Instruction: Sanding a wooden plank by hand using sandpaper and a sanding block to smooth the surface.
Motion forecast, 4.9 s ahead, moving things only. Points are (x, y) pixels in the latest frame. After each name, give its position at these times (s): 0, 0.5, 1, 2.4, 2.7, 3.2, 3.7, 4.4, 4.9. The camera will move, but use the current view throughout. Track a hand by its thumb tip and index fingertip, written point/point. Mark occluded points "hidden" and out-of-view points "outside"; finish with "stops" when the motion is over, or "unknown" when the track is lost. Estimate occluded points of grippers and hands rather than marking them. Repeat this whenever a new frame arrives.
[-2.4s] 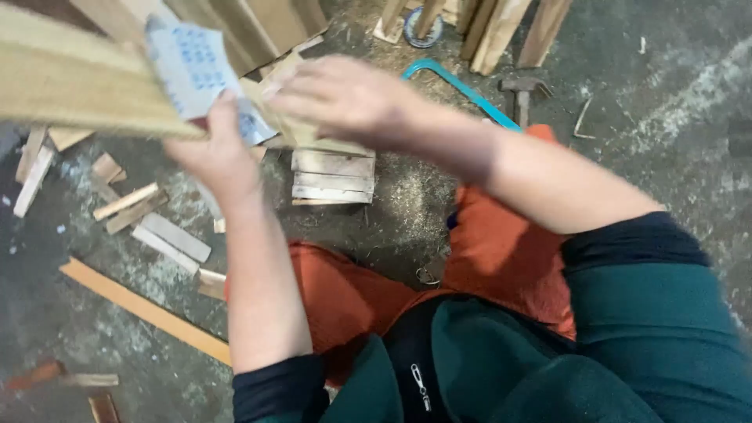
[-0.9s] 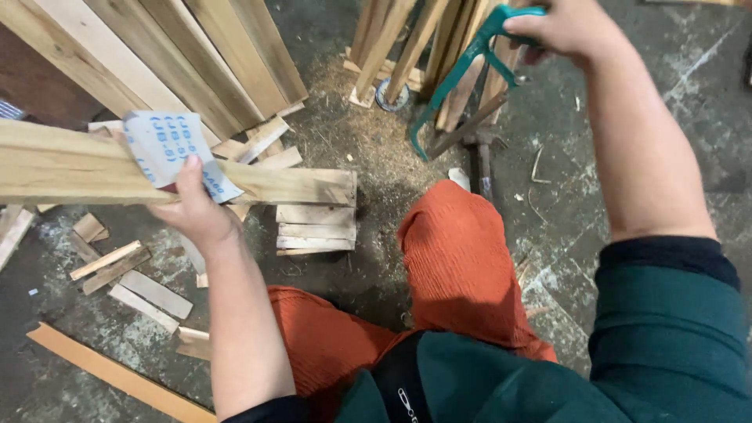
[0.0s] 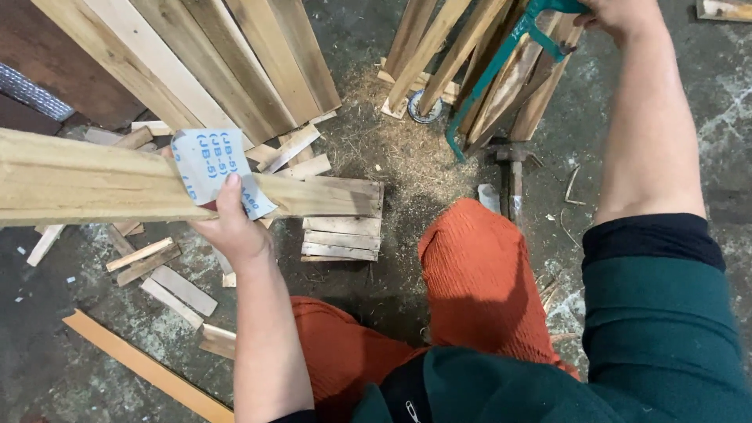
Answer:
long pale wooden plank: (147, 183) (151, 191) (164, 177) (151, 181) (150, 201) (157, 202) (157, 184) (154, 228) (154, 229)
sandpaper sheet with blue-printed back: (217, 168) (211, 170) (231, 168) (286, 174) (302, 182) (279, 183) (286, 176) (259, 204) (283, 201)
teal hacksaw: (508, 65) (484, 75) (458, 87) stops
left hand: (233, 183)/(173, 156) (230, 173)/(182, 168) (242, 182)/(189, 151) (172, 194)/(162, 145) (163, 200)/(169, 172) (174, 194)/(178, 167) (178, 192)/(166, 178) (170, 196)/(106, 219) (171, 209)/(111, 198)

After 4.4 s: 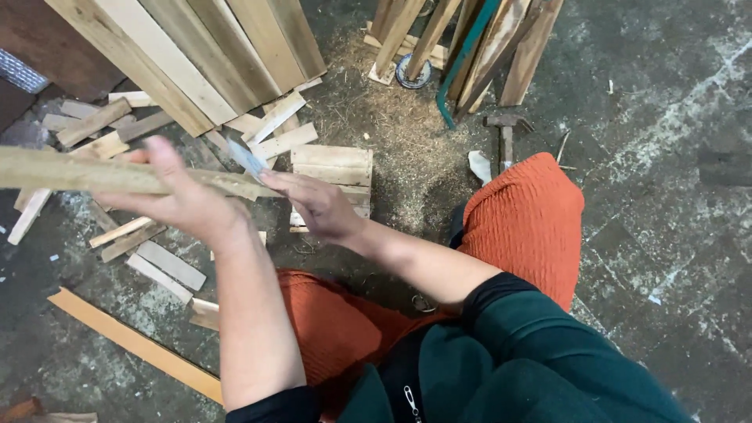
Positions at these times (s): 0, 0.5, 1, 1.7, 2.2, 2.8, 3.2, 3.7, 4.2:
long pale wooden plank: (135, 179) (136, 177) (110, 142) (160, 170) (148, 160) (155, 148) (145, 146) (179, 147) (191, 140)
sandpaper sheet with blue-printed back: (249, 161) (274, 162) (287, 161) (319, 164) (273, 152) (293, 138) (304, 148) (347, 151) (290, 140)
left hand: (152, 144)/(81, 166) (154, 155)/(86, 141) (126, 135)/(111, 101) (125, 154)/(128, 142) (176, 149)/(172, 149) (186, 149)/(144, 174) (165, 154)/(129, 145) (161, 159)/(136, 155) (159, 169)/(174, 125)
right hand: (289, 195)/(265, 180) (300, 182)/(284, 169) (307, 173)/(298, 165) (318, 176)/(323, 182) (294, 173)/(283, 154) (297, 167)/(288, 139) (322, 169)/(311, 162) (356, 165)/(348, 163) (292, 175)/(289, 178)

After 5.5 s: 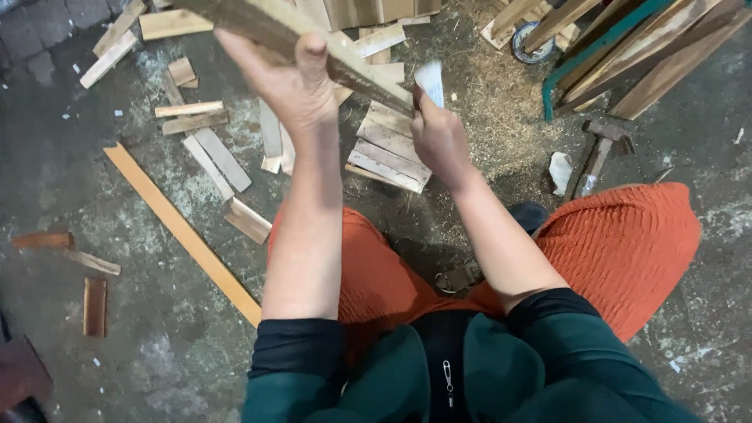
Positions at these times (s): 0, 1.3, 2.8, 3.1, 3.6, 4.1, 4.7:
long pale wooden plank: (288, 29) (351, 18) (414, 38) (445, 71) (365, 64) (328, 47) (279, 52)
sandpaper sheet with blue-printed back: (428, 88) (437, 93) (446, 86) (415, 128) (422, 128) (406, 138) (423, 122)
left hand: (320, 51)/outside (386, 65)/(375, 98) (389, 62)/(389, 20) (410, 82)/(428, 48) (412, 144)/(394, 148) (385, 50)/(367, 1) (315, 41)/(285, 8)
right hand: (419, 110)/(416, 87) (423, 115)/(428, 88) (451, 104)/(440, 87) (425, 107)/(412, 85) (447, 76)/(412, 91) (432, 99)/(403, 105) (450, 122)/(435, 95)

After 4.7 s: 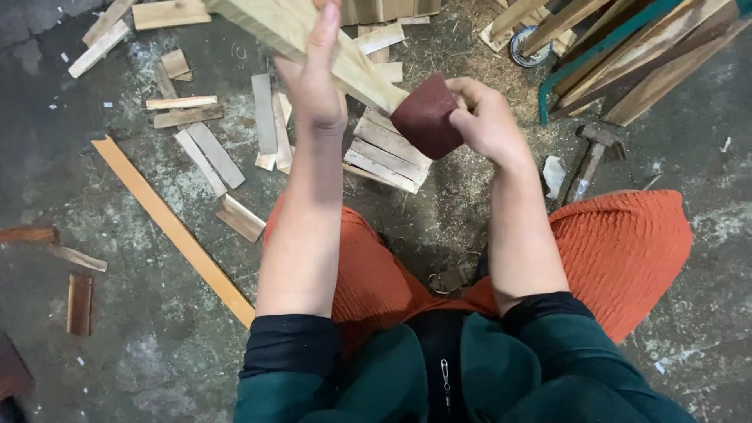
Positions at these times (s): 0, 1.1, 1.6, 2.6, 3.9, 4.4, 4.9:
long pale wooden plank: (294, 29) (330, 53) (299, 33) (271, 7) outside (244, 11) (254, 10)
sandpaper sheet with blue-printed back: (429, 115) (385, 96) (398, 107) (422, 122) (431, 108) (407, 109) (377, 74)
left hand: (332, 21)/outside (320, 19)/(318, 0) (327, 24)/outside (310, 16)/outside outside outside (328, 68)/outside
right hand: (456, 117)/(442, 89) (391, 133)/(375, 101) (399, 124)/(385, 121) (419, 141)/(416, 124) (441, 132)/(430, 130) (419, 143)/(411, 138) (394, 125)/(376, 110)

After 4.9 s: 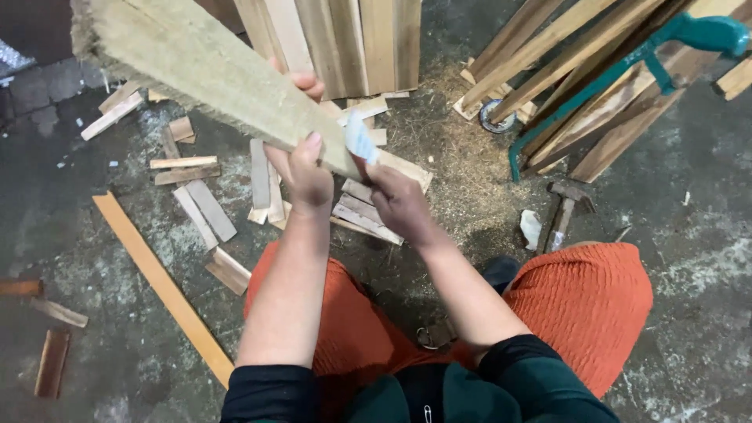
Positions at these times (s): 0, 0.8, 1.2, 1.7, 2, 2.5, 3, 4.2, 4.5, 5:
long pale wooden plank: (259, 100) (244, 104) (253, 102) (325, 78) (277, 83) (226, 79) (237, 77) (245, 108) (257, 104) (245, 111)
sandpaper sheet with blue-printed back: (360, 143) (384, 154) (375, 145) (410, 165) (426, 142) (394, 107) (396, 95) (531, 84) (460, 98) (436, 120)
left hand: (318, 141)/(271, 63) (294, 121)/(269, 67) (297, 119)/(277, 61) (363, 94)/(354, 94) (293, 82)/(299, 57) (232, 79)/(258, 48) (228, 71)/(262, 40) (203, 108)/(236, 71) (204, 106)/(235, 63) (229, 106)/(261, 73)
right hand: (376, 185)/(359, 173) (382, 179)/(381, 174) (383, 177)/(364, 171) (421, 171)/(422, 166) (436, 157)/(425, 152) (393, 131)/(400, 130) (408, 116)/(411, 124) (509, 113)/(509, 75) (443, 134)/(428, 99) (430, 151)/(415, 120)

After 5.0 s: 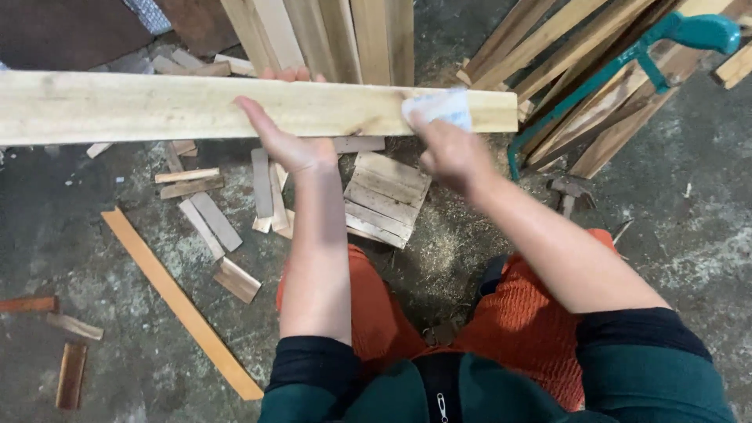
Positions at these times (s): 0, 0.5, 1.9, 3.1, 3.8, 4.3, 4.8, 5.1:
long pale wooden plank: (253, 108) (355, 69) (359, 95) (310, 97) (341, 74) (323, 71) (328, 84) (352, 97)
sandpaper sheet with blue-printed back: (438, 110) (429, 95) (391, 117) (414, 193) (408, 133) (387, 148) (372, 136) (384, 187)
left hand: (237, 104)/(267, 71) (380, 82)/(385, 72) (323, 96)/(348, 62) (289, 93)/(288, 72) (344, 109)/(330, 64) (336, 88)/(322, 56) (360, 95)/(352, 64) (378, 109)/(372, 100)
right hand: (434, 141)/(417, 112) (442, 118)/(429, 73) (395, 138)/(374, 86) (411, 204)/(406, 193) (411, 163)/(394, 123) (382, 175)/(375, 140) (371, 175)/(362, 132) (387, 197)/(381, 177)

